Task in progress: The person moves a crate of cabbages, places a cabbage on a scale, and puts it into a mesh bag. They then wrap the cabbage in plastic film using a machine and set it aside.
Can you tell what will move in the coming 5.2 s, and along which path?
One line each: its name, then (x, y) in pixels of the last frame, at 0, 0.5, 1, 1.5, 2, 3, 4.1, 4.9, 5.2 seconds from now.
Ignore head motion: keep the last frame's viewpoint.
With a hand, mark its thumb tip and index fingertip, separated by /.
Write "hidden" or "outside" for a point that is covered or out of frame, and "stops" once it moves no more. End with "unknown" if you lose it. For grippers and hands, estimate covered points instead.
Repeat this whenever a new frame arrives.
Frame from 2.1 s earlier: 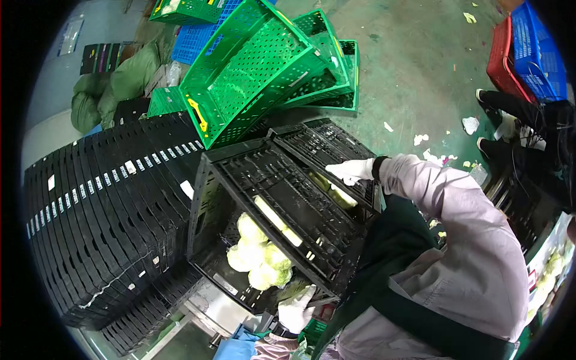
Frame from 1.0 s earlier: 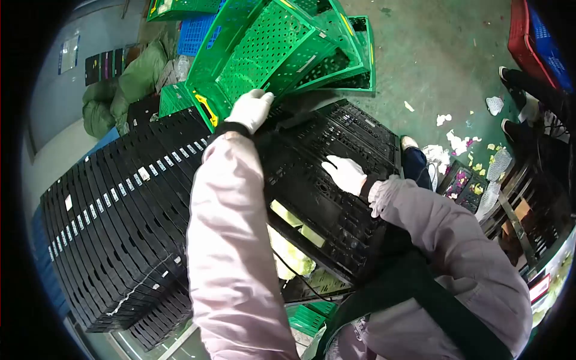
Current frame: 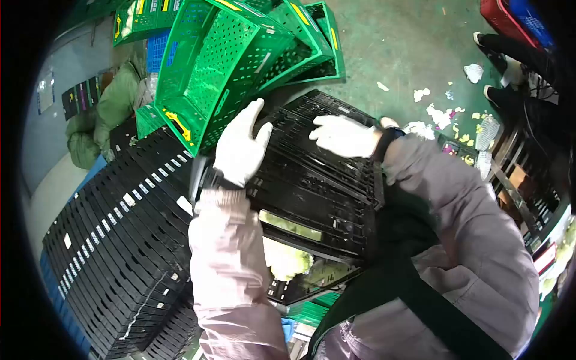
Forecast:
black crate of cabbages: (292, 229) (284, 231) (270, 237) (265, 239) (265, 236) (258, 236) (250, 249) (250, 237) (262, 234)
left hand: (265, 130)/(257, 107) (356, 253)/(340, 238) (326, 288)/(314, 275) (325, 276)/(319, 264) (326, 272)/(321, 261) (324, 275)/(321, 264) (327, 167)/(309, 180) (292, 169)/(296, 165) (292, 168)/(295, 164)
right hand: (322, 141)/(315, 138) (338, 183)/(336, 175) (325, 197)/(324, 186) (385, 122)/(392, 128) (313, 177)/(317, 172) (313, 175)/(314, 170) (271, 129)/(272, 130) (214, 179)/(204, 178) (222, 175)/(208, 180)

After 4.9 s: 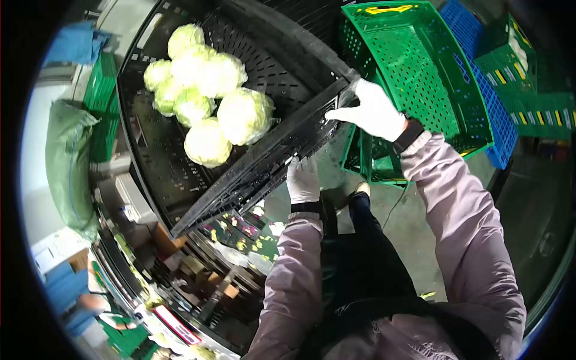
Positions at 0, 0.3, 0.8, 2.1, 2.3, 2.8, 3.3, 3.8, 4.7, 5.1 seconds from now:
black crate of cabbages: (229, 108) (235, 118) (222, 109) (197, 88) (210, 78) (228, 78) (240, 110) (243, 91) (114, 173) (121, 167)
left hand: (293, 161)/(293, 159) (294, 159)/(295, 158) (297, 152)/(291, 148) (213, 190)/(224, 175) (190, 188)/(197, 181) (136, 123)/(144, 128) (173, 188)/(189, 186) (125, 114)/(124, 113) (94, 216)/(98, 218) (110, 219)/(112, 219)
right hand: (332, 118)/(335, 80) (328, 119)/(329, 85) (245, 195)/(218, 175) (223, 143)/(212, 127) (280, 160)/(273, 139) (344, 123)/(351, 111) (404, 101)/(403, 97) (410, 90)/(410, 90) (104, 113)/(108, 113) (118, 119)/(125, 114)

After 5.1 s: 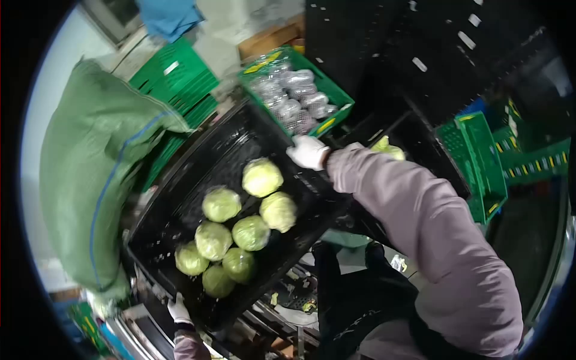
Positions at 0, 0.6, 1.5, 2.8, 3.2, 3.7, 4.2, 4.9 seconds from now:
black crate of cabbages: (239, 220) (259, 194) stops
black crate of cabbages: (405, 148) (405, 148) (403, 121) (446, 163) (438, 177) (421, 178) (413, 178) (404, 162)
left hand: (179, 292)/(179, 291) (206, 239)/(193, 238) (339, 133)/(330, 134) (463, 179)/(468, 167) (464, 187)/(470, 183) (420, 251)/(420, 237) (405, 253)/(411, 243) (254, 286)/(250, 283)
right hand: (290, 150)/(297, 148) (325, 158)/(323, 147) (362, 110)/(366, 117) (467, 203)/(471, 206) (466, 195)/(464, 200) (436, 238)/(434, 243) (427, 252)/(423, 258) (394, 237)/(386, 226)

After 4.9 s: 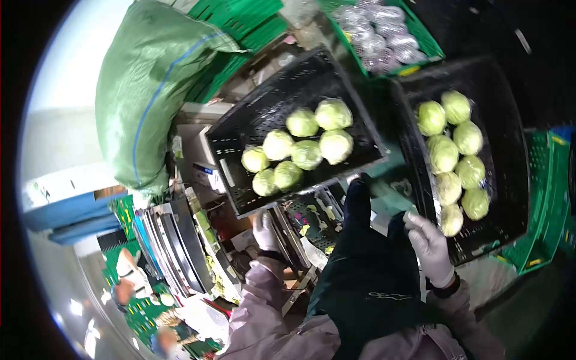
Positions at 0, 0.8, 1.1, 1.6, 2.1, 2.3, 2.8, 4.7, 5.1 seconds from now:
black crate of cabbages: (295, 135) (280, 126) (298, 129) (488, 170) (511, 167) (504, 153) (409, 93) stops
empty black folding crate: hidden hidden hidden (364, 109) (364, 109) (364, 109) (364, 109) (235, 130) (270, 135)
left hand: (266, 213)/(265, 209) (212, 174)/(211, 179) (166, 165)/(174, 157) (338, 19)/(348, 27) (478, 29)/(479, 37) (460, 32)/(450, 22) (323, 173)/(322, 173) (269, 170)/(268, 175) (282, 151)/(276, 151)
right hand: (411, 234)/(412, 216) (355, 102)/(363, 102) (445, 164)/(446, 155) (512, 309)/(514, 300) (509, 300)/(507, 299) (504, 302)/(503, 296) (405, 246)/(400, 217) (269, 130)/(264, 126) (303, 154)/(310, 146)

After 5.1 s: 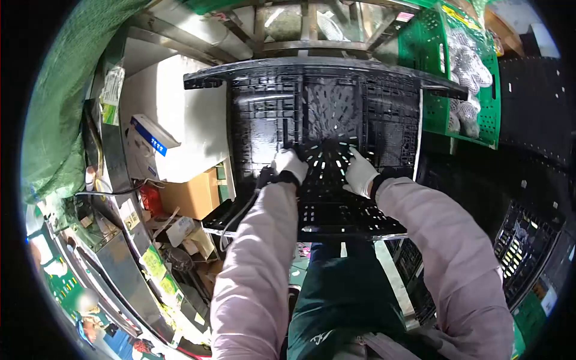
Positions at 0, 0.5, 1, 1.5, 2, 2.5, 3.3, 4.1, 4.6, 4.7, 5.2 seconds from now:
empty black folding crate: (324, 148) (327, 152) (315, 141) (314, 145) (326, 146) (317, 145) (330, 163) hidden hidden hidden hidden
left hand: (305, 163)/(291, 156) (200, 154)/(184, 136) (202, 75)/(198, 71) (203, 99)/(198, 94) (218, 225)/(211, 220) (223, 220)/(216, 219) (306, 324)/(306, 321) outside/(227, 355) outside outside (172, 359)/(174, 354)
right hand: (346, 189)/(359, 181) (461, 132)/(466, 122) (452, 83)/(455, 75) (451, 95)/(453, 90) (431, 220)/(436, 227) (437, 210)/(444, 216) (394, 276)/(395, 270) (207, 342)/(210, 338) outside (141, 359)/(147, 359) (133, 358)/(140, 356)

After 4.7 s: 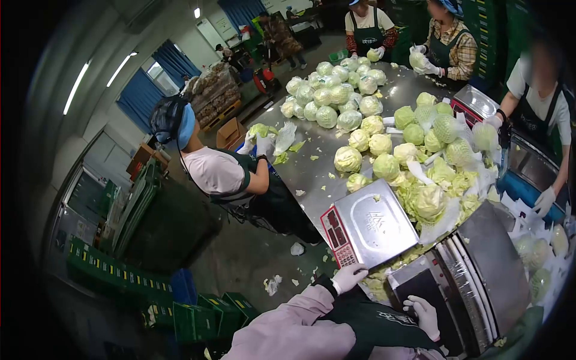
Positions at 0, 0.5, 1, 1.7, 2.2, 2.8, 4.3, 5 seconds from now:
pale leafy cabbage: (428, 202) (428, 202) (428, 202) (428, 202) (432, 203) (405, 179) (379, 220) (379, 220)
white foam mesh sleeve: (418, 173) (418, 173) (418, 173) (418, 173) (418, 173) (418, 173) (424, 178) (444, 334)
left hand: (366, 273)/(367, 268) (386, 269)/(386, 264) (389, 273)/(390, 267) (362, 243)/(361, 237) (432, 200)/(419, 187) (393, 164)/(404, 169) (330, 285)/(324, 277) (399, 286)/(406, 278)
right hand: (416, 304)/(411, 299) (427, 292)/(420, 288) (421, 297)/(415, 291) (441, 287)/(440, 275) (446, 228)/(445, 221) (429, 232)/(431, 224) (435, 203)/(437, 196) (445, 277)/(438, 276)

